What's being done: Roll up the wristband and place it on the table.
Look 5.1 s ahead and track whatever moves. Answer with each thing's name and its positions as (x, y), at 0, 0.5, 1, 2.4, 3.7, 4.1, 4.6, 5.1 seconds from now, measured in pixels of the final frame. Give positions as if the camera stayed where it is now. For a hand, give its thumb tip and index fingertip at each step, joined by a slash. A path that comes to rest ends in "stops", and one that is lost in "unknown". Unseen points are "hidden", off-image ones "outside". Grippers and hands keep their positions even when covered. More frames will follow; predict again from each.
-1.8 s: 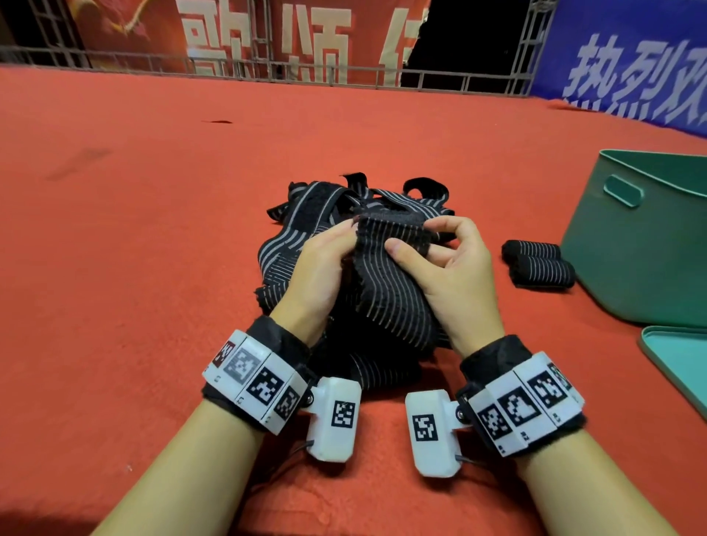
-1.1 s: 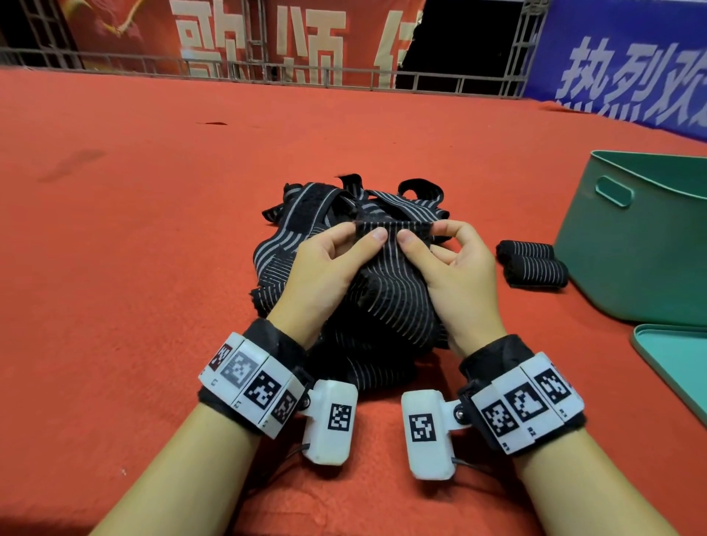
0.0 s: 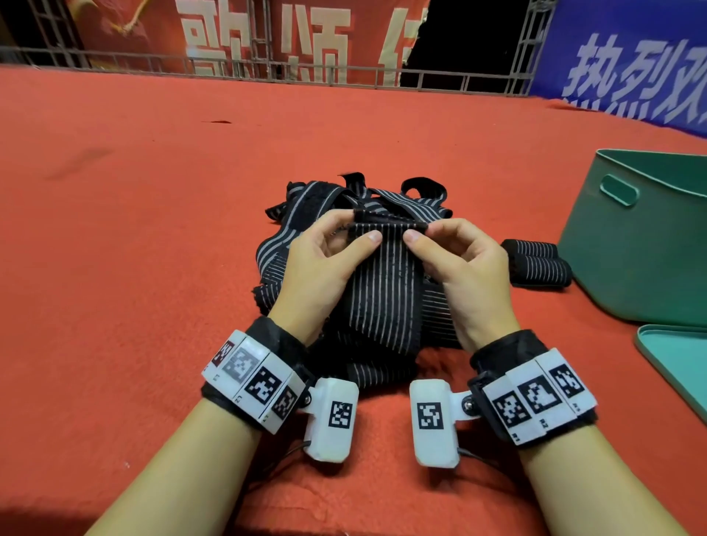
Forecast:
black wristband with grey stripes: (387, 279) (389, 284) (384, 280) (389, 293) (393, 285) (393, 285) (399, 278) (391, 280)
left hand: (375, 239)/(372, 223) (380, 239)/(377, 220) (375, 235)/(370, 217) (372, 241)/(383, 234) (371, 238)/(379, 230) (375, 237)/(382, 234) (378, 240)/(385, 230) (377, 220)/(388, 244)
right hand: (406, 237)/(423, 238) (414, 240)/(435, 241) (421, 241)/(433, 239) (417, 255)/(412, 241) (417, 241)/(404, 230) (411, 244)/(408, 225) (418, 246)/(414, 229) (410, 254)/(407, 237)

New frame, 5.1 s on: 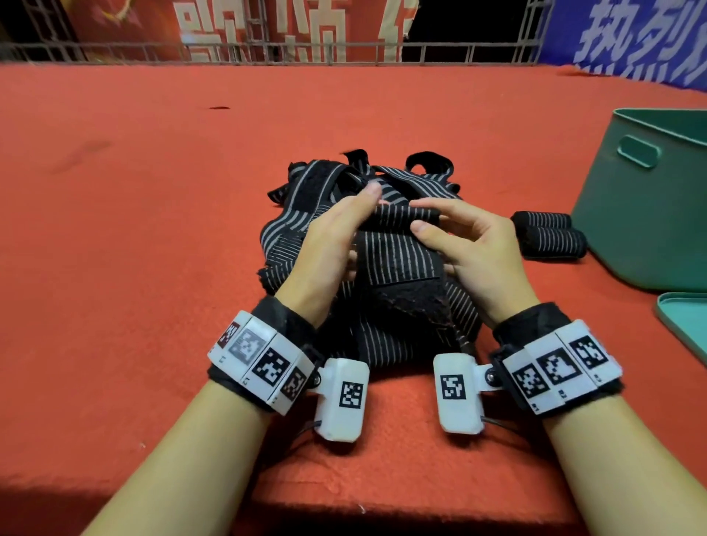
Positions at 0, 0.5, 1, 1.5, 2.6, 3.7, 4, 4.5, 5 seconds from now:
black wristband with grey stripes: (398, 254) (383, 234) (363, 239) (393, 252) (401, 263) (399, 262) (399, 256) (385, 249) (395, 253)
left hand: (381, 192)/(393, 218) (353, 205)/(354, 186) (315, 193)/(309, 171) (375, 219)/(384, 195) (374, 197)/(398, 210) (390, 233)/(394, 208) (389, 221)/(396, 223) (363, 214)/(367, 204) (386, 227)/(389, 204)
right hand: (417, 227)/(413, 209) (401, 232)/(390, 238) (393, 260)/(382, 260) (417, 216)/(412, 197) (423, 241)/(418, 210) (418, 219)/(410, 215) (419, 231)/(421, 202) (413, 243)/(406, 231) (417, 219)/(402, 224)

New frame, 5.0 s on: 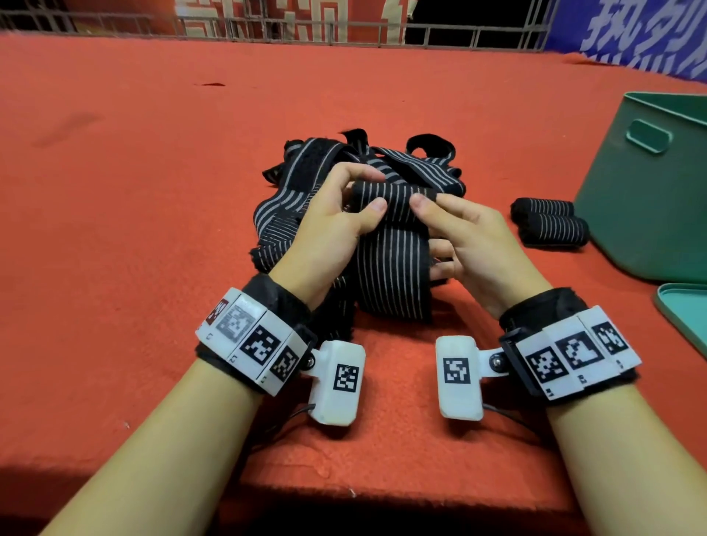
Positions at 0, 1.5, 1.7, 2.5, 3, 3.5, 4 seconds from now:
black wristband with grey stripes: (393, 234) (405, 241) (418, 233) (589, 234) (595, 236) (587, 250) (593, 254)
left hand: (385, 206)/(389, 182) (394, 225)/(398, 196) (400, 216)/(406, 215) (566, 238)/(565, 219) (562, 253)/(561, 223) (561, 247)/(566, 236) (535, 187)/(531, 197)
right hand: (417, 198)/(401, 204) (420, 224)/(419, 211) (426, 230)/(431, 197) (589, 229)/(589, 219) (601, 224)/(597, 228) (589, 231)/(588, 240) (578, 217)/(578, 229)

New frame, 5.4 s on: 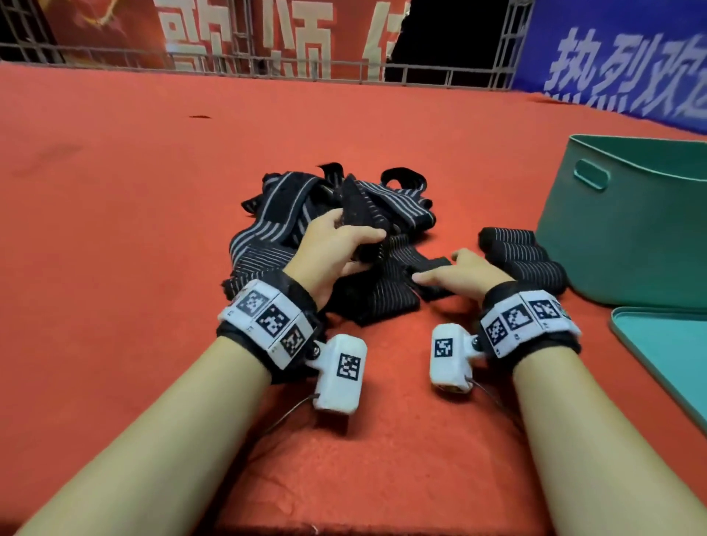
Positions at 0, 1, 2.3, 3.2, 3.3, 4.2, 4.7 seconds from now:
black wristband with grey stripes: (387, 254) (429, 223) (380, 284) (392, 272) (396, 273) (381, 288) (369, 263)
left hand: (379, 239)/(376, 222) (347, 220)/(357, 216) (352, 236)/(364, 238) (335, 237)/(334, 248) (311, 227)/(312, 236) (346, 239)/(350, 234) (314, 221)/(315, 216)
right hand: (413, 275)/(442, 266) (465, 156)/(454, 178) (384, 274)/(376, 257) (411, 240)/(408, 225) (417, 245)/(416, 230) (371, 235)/(375, 250) (374, 255)/(378, 236)

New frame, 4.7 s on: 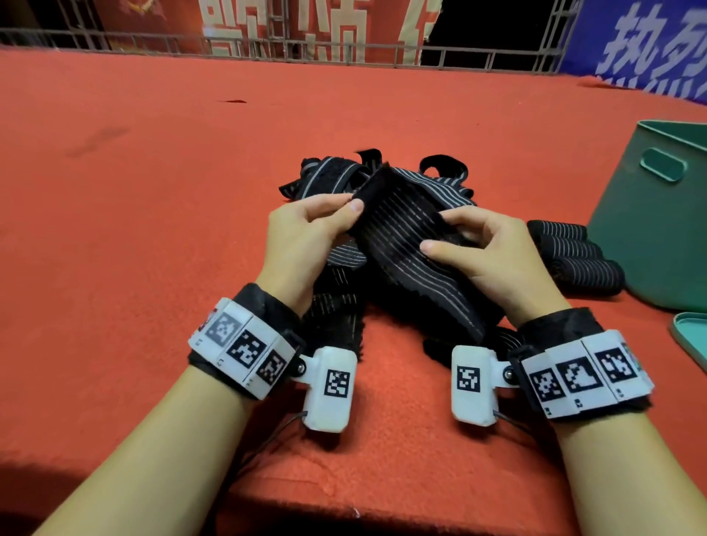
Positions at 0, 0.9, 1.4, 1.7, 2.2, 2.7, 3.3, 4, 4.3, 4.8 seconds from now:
black wristband with grey stripes: (414, 252) (404, 236) (411, 248) (411, 244) (400, 245) (407, 257) (417, 248) (416, 251) (415, 252) (397, 243)
left hand: (360, 207)/(361, 202) (372, 227)/(372, 184) (354, 175)/(367, 163) (393, 212)/(392, 193) (390, 213)/(388, 190) (389, 200)/(390, 186) (393, 206)/(388, 184) (389, 199)/(391, 187) (390, 202)/(391, 182) (379, 198)/(381, 181)
right hand: (420, 244)/(425, 224) (440, 182)/(446, 211) (455, 183)/(457, 148) (417, 221)/(423, 171) (410, 214)/(418, 204) (419, 205)/(429, 189) (438, 197)/(448, 193) (435, 201)/(445, 197) (434, 200)/(447, 199) (428, 205)/(423, 209)

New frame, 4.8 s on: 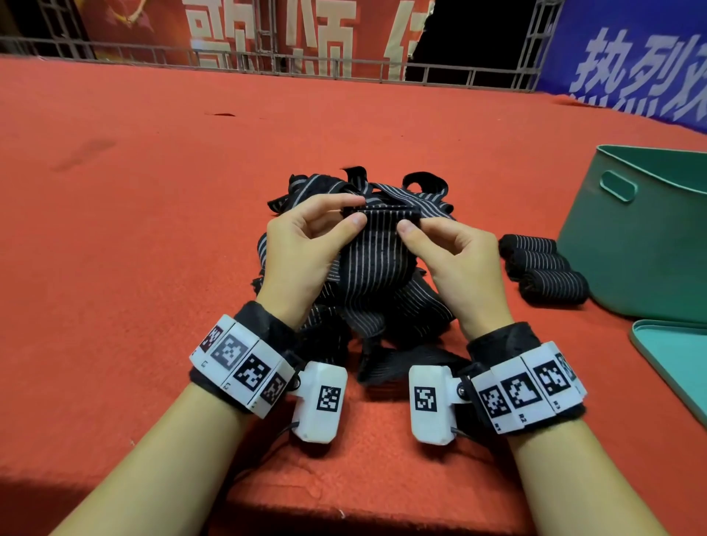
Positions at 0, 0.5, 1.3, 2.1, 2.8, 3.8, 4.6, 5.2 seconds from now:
black wristband with grey stripes: (378, 260) (371, 256) (386, 274) (381, 263) (379, 262) (387, 262) (382, 233) (366, 230)
left hand: (361, 219)/(362, 203) (364, 227)/(370, 214) (374, 220)/(383, 228) (367, 238)/(368, 219) (359, 252)/(365, 238) (377, 244)/(379, 225) (360, 204)/(368, 185) (336, 193)/(343, 170)
right hand: (406, 225)/(402, 228) (388, 236)/(387, 219) (409, 248)/(401, 230) (405, 248)/(398, 229) (387, 266)/(383, 235) (385, 259)/(380, 228) (388, 241)/(417, 180) (396, 291)/(415, 286)

